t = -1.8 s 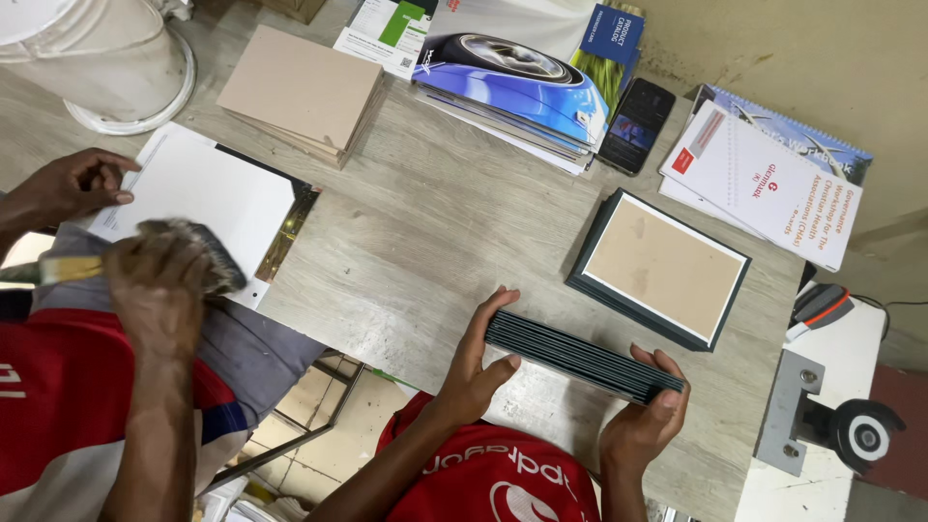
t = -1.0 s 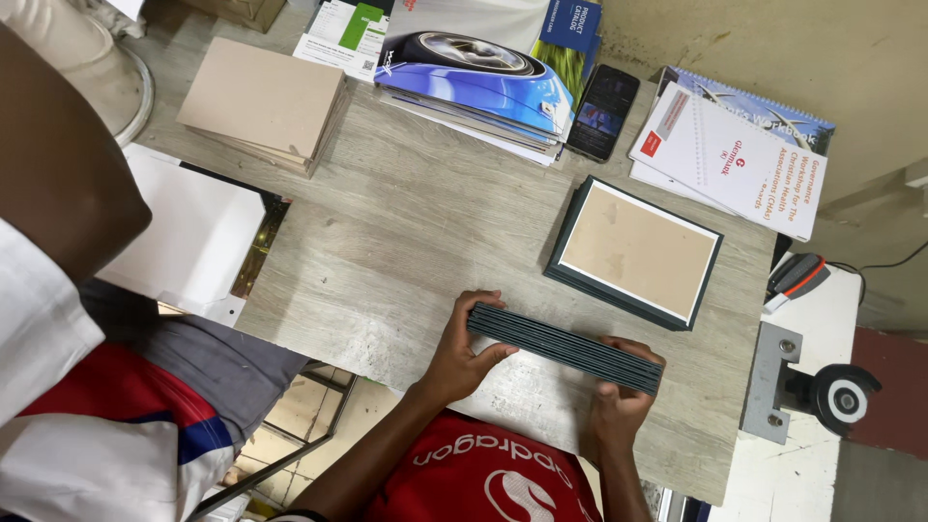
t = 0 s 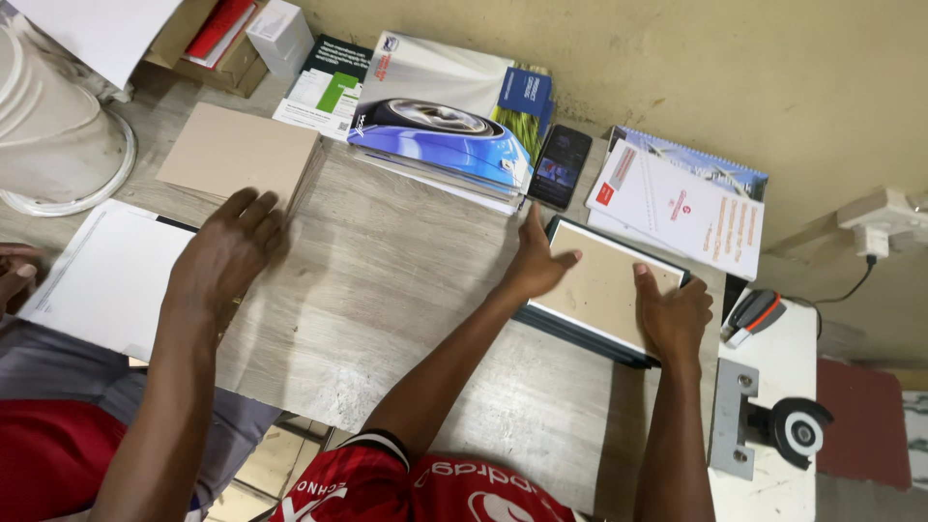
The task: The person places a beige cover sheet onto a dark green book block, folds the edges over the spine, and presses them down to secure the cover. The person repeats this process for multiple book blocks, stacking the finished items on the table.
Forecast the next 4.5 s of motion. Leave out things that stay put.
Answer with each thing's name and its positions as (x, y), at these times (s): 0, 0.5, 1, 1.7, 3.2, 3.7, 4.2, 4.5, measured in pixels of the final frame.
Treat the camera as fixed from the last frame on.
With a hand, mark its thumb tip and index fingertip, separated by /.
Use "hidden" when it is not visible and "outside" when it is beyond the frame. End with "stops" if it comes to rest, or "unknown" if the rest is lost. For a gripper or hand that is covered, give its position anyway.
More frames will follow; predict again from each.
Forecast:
bunch of dark green edged cover boards: (606, 287) (605, 292) (555, 319) stops
left hand: (580, 258)/(534, 207) (557, 250)/(539, 228) (439, 269)/(458, 248) (453, 292)/(469, 264) (485, 357)/(469, 318) (499, 361)/(467, 300) stops
right hand: (636, 266)/(687, 286) (707, 311)/(671, 282) (702, 347)/(655, 301) (670, 346)/(633, 295) (584, 392)/(610, 367) (584, 387)/(619, 358) (585, 387)/(609, 362) (583, 388)/(616, 360)

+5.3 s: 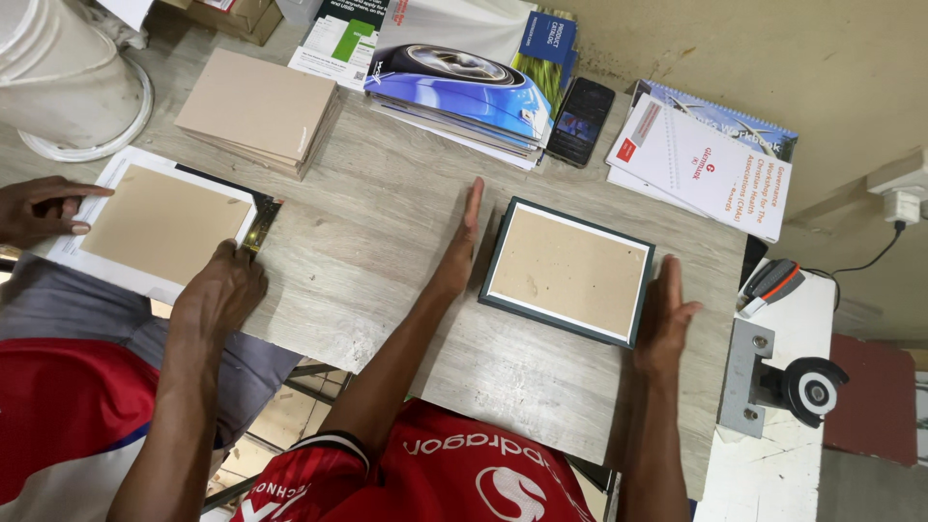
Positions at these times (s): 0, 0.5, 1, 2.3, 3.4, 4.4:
left hand: (470, 216)/(477, 180) (496, 218)/(511, 190) (499, 224)/(508, 197) (493, 216)/(512, 193) (508, 256)/(500, 221) (515, 264)/(505, 222)
right hand: (706, 307)/(679, 255) (689, 300)/(657, 251) (682, 285)/(650, 239) (684, 286)/(653, 241) (653, 302)/(650, 292) (601, 106)/(592, 70)

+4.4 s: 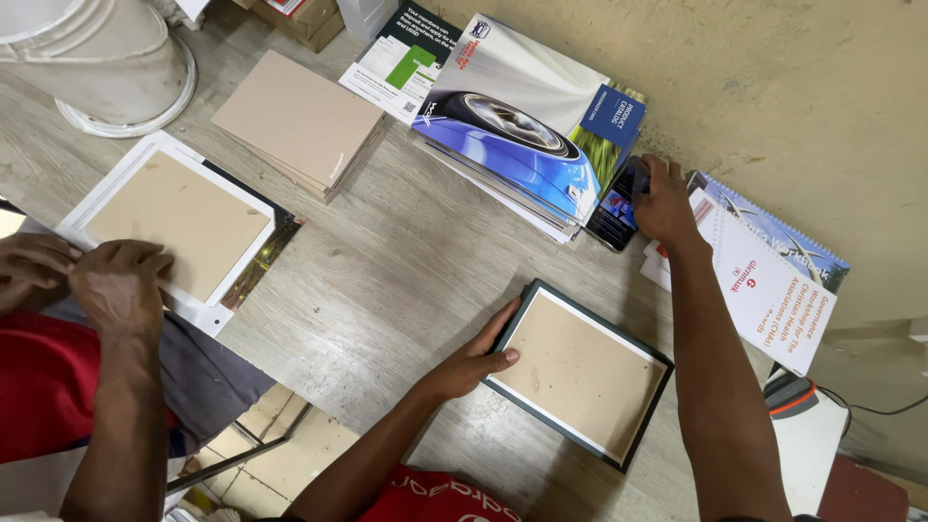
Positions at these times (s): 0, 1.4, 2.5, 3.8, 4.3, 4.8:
bunch of dark green edged cover boards: (579, 374) (570, 371) (626, 383) (640, 383) stops
beige board on white-backed cover sheet: (177, 225) (177, 225) (177, 225) (177, 225) (177, 225) (371, 274)
left hand: (517, 355)/(517, 300) (502, 322)/(514, 290) (571, 322)/(574, 288) (480, 289)/(480, 254) (281, 278)/(283, 270) (299, 269)/(302, 263)
right hand: (644, 193)/(643, 154) (694, 370)/(688, 349) (744, 449)/(710, 395) outside/(753, 511) (431, 370)/(446, 347) (398, 305)/(410, 305)

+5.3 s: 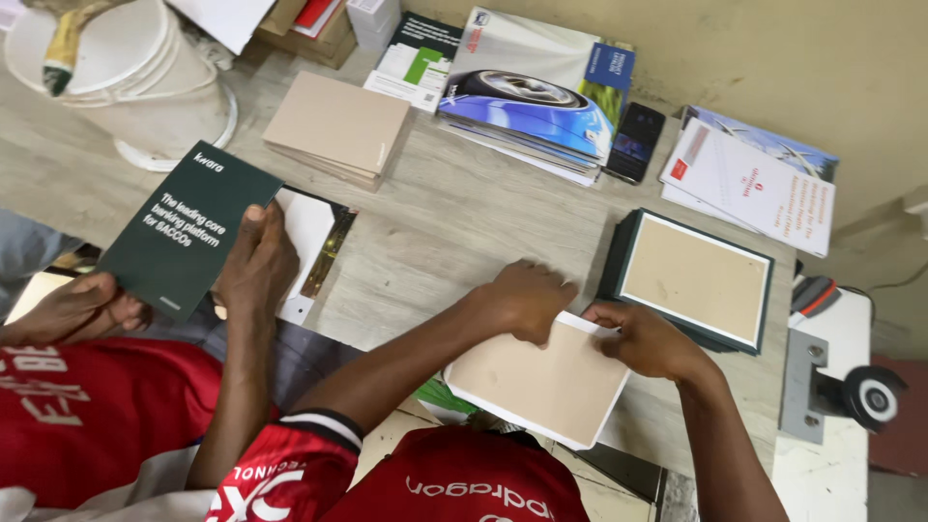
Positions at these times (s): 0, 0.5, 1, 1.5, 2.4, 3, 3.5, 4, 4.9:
bunch of dark green edged cover boards: (695, 278) (695, 278) (711, 252) stops
beige board on white-backed cover sheet: (538, 374) (545, 393) (546, 389) (537, 399) (538, 396) (556, 358) stops
left hand: (544, 345)/(572, 292) (572, 328)/(578, 292) (646, 281)/(627, 231) (543, 367)/(557, 316) (545, 364)/(546, 322) (554, 323)/(551, 283) (550, 323)/(545, 307) (544, 334)/(560, 310) (529, 337)/(561, 307)
right hand: (597, 345)/(575, 332) (635, 343)/(643, 333) (695, 306)/(748, 316) (596, 366)/(634, 351) (592, 387)/(603, 346) (586, 343)/(592, 305) (554, 333)/(589, 309) (557, 331)/(572, 312) (659, 161)/(655, 125)

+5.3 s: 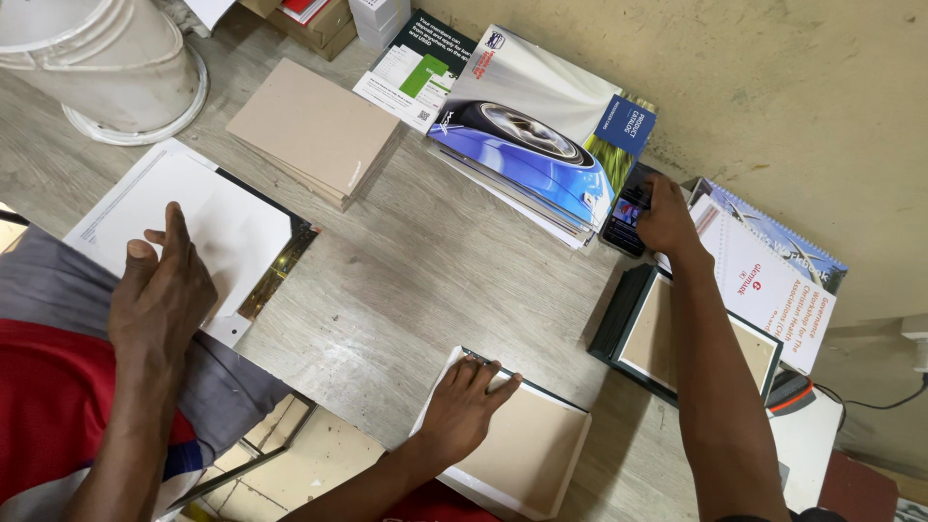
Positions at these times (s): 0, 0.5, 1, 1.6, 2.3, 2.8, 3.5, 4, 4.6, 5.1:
left hand: (478, 405)/(517, 378) (477, 404)/(517, 379) (477, 405)/(515, 381) (494, 406)/(511, 385) (523, 411)/(533, 386) (525, 415)/(538, 399) (514, 415)/(499, 365) (516, 423)/(504, 369) (515, 423)/(508, 378) (513, 415)/(513, 375)
right hand: (649, 217)/(644, 181) (636, 211)/(635, 175) (672, 220)/(674, 192) (508, 409)/(530, 390) (530, 409)/(559, 405) (537, 412)/(552, 395) (521, 405)/(539, 385) (526, 418)/(560, 403) (543, 425)/(545, 398) outside

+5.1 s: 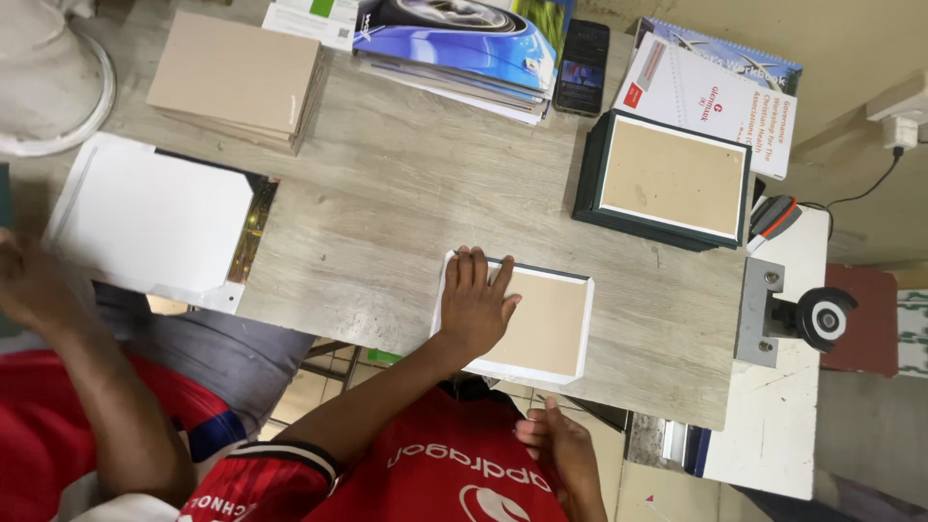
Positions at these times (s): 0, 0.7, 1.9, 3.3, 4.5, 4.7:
beige board on white-backed cover sheet: (513, 318) (566, 340) (494, 282) (498, 290) stops
left hand: (516, 295)/(506, 258) (546, 337)/(571, 251) (508, 264)/(518, 239) (512, 285)/(482, 241) stops
right hand: (549, 399)/(527, 413) (610, 351)/(593, 349) (524, 283)/(530, 245) (514, 271)/(524, 249) (505, 290)/(491, 270) (522, 290)/(524, 256)

